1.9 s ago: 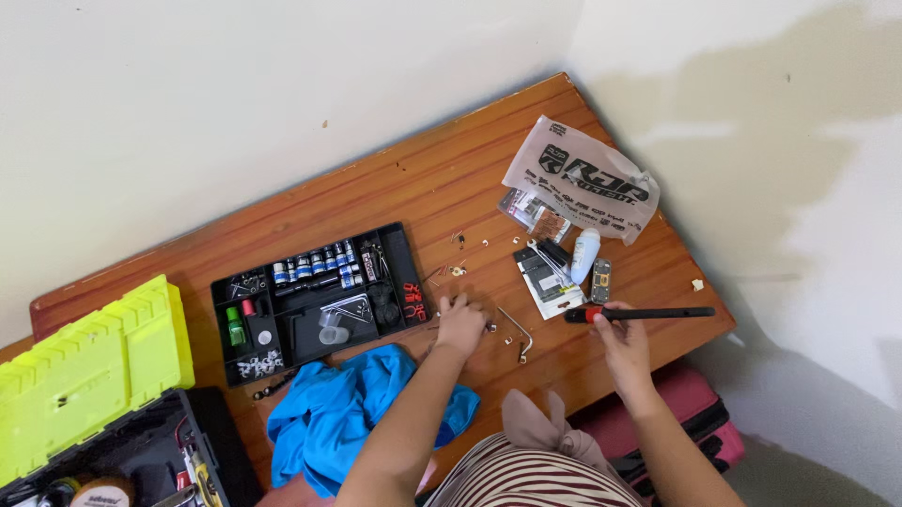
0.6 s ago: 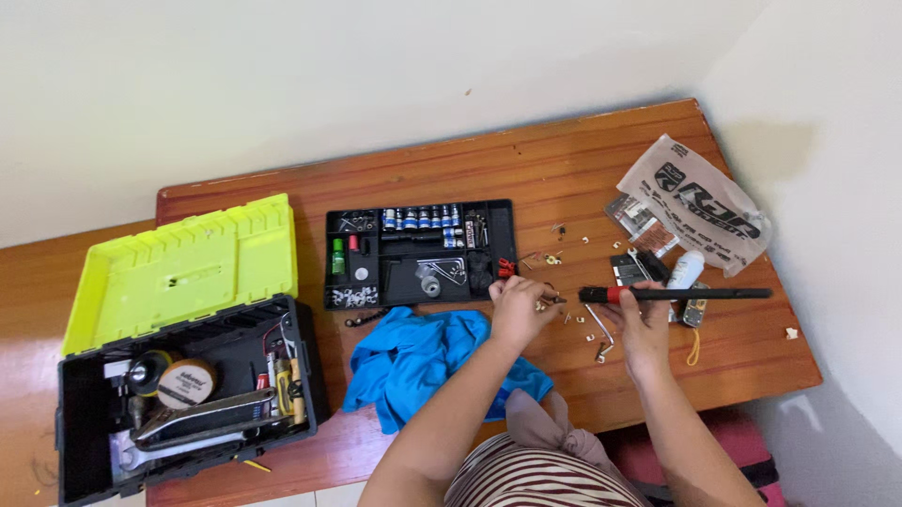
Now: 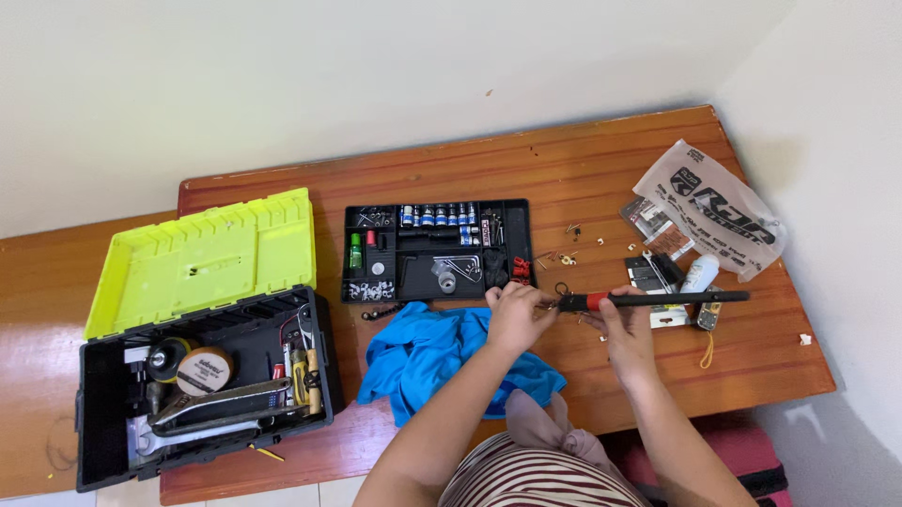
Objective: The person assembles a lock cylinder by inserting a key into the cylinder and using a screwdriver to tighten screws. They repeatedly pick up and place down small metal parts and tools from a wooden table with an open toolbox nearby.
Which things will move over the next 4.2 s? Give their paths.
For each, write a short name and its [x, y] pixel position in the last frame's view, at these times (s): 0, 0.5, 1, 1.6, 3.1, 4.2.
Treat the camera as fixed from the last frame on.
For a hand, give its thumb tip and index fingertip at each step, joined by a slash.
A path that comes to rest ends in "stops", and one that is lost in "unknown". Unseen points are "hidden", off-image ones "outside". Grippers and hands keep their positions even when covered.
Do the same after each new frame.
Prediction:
black brush with red band: [651, 299] [646, 299] [668, 289] [632, 260] [660, 205] [663, 226]
small metal lock part: [548, 304] [543, 305] [554, 294] [536, 262] hidden [541, 239]
left hand: [556, 312]/[550, 305] [552, 314]/[547, 304] [560, 304]/[553, 293] [538, 262]/[534, 266] [436, 190]/[432, 189] [546, 248]/[535, 240]
right hand: [606, 304]/[616, 291] [599, 303]/[610, 291] [620, 290]/[631, 279] [589, 265]/[601, 254] [610, 212]/[620, 207] [610, 229]/[620, 223]

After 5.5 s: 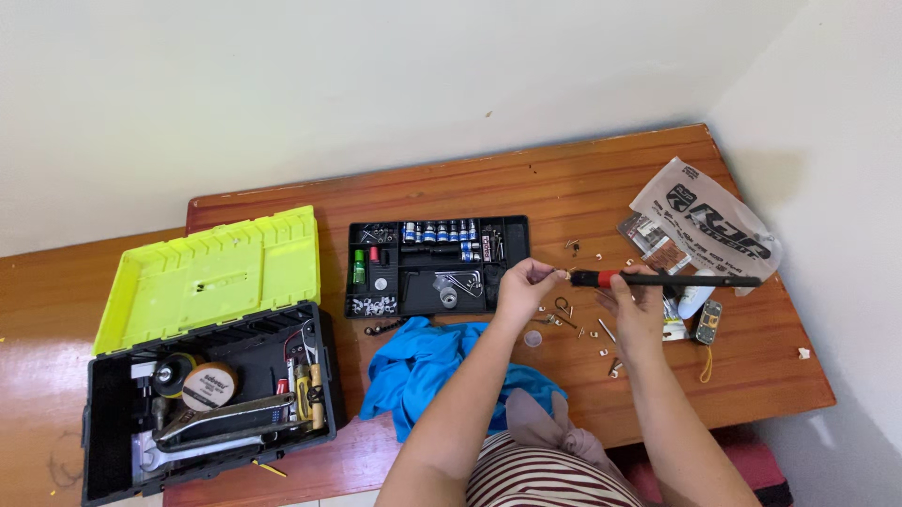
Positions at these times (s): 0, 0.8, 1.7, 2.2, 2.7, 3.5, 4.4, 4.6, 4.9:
black brush with red band: [662, 279] [674, 286] [675, 294] [734, 353] [704, 317] [401, 302] [404, 332] [403, 323] [395, 301]
small metal lock part: [562, 275] [556, 269] [479, 248] hidden hidden hidden hidden hidden hidden
left hand: [562, 274]/[553, 274] [549, 262]/[564, 272] [484, 255]/[480, 249] [474, 250]/[470, 245] [517, 253]/[510, 239] [387, 295]/[398, 286] [404, 324]/[403, 316] [415, 321]/[413, 312] [402, 299]/[401, 290]
right hand: [616, 280]/[628, 271] [618, 280]/[633, 271] [627, 291]/[639, 281] [683, 339]/[695, 334] [653, 317]/[665, 306] [588, 321]/[592, 307] [580, 264]/[574, 250] [561, 268]/[569, 266] [527, 246]/[528, 245]

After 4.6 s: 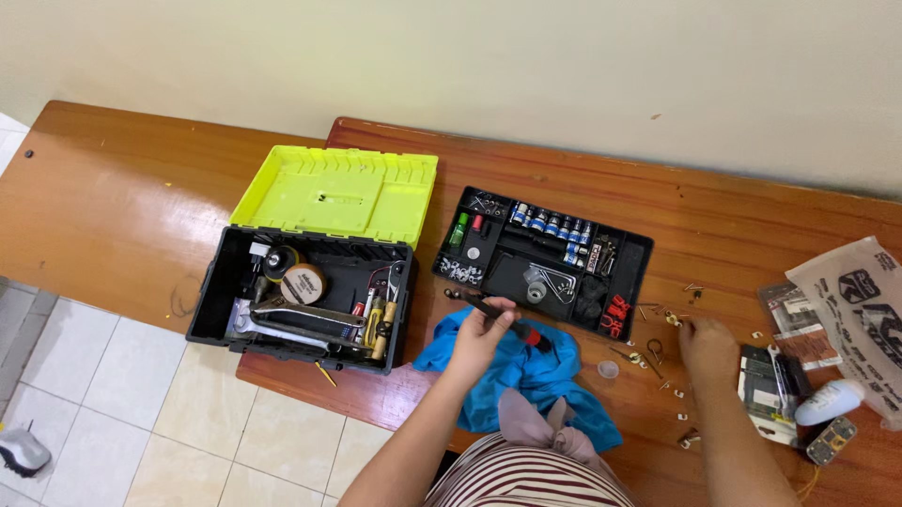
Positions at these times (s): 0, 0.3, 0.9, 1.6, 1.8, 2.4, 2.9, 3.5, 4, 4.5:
black brush with red band: [496, 314] [498, 290] [624, 328] [859, 469] [846, 468] [851, 475] [857, 472] [807, 417] outside [829, 397]
flat silver and black packet: [768, 394] [768, 394] [768, 394] [768, 394] [768, 394] [768, 394] [779, 375] [751, 383] [692, 340] [656, 308]
left hand: [509, 316]/[510, 307] [505, 291]/[506, 282] [621, 350]/[614, 305] [613, 369]/[617, 365] [638, 362]/[645, 358] [717, 422]/[745, 402] [708, 396]/[723, 387] [699, 350]/[695, 348] [660, 328]/[673, 332] [607, 305]/[628, 308]
right hand: [682, 319]/[692, 320] [655, 284]/[657, 282] [625, 350]/[636, 330] [811, 463]/[805, 456] [804, 464]/[798, 458] [801, 495]/[824, 498] [809, 491]/[823, 489] [761, 415]/[772, 420] [830, 366]/[841, 366] [769, 347]/[786, 342]

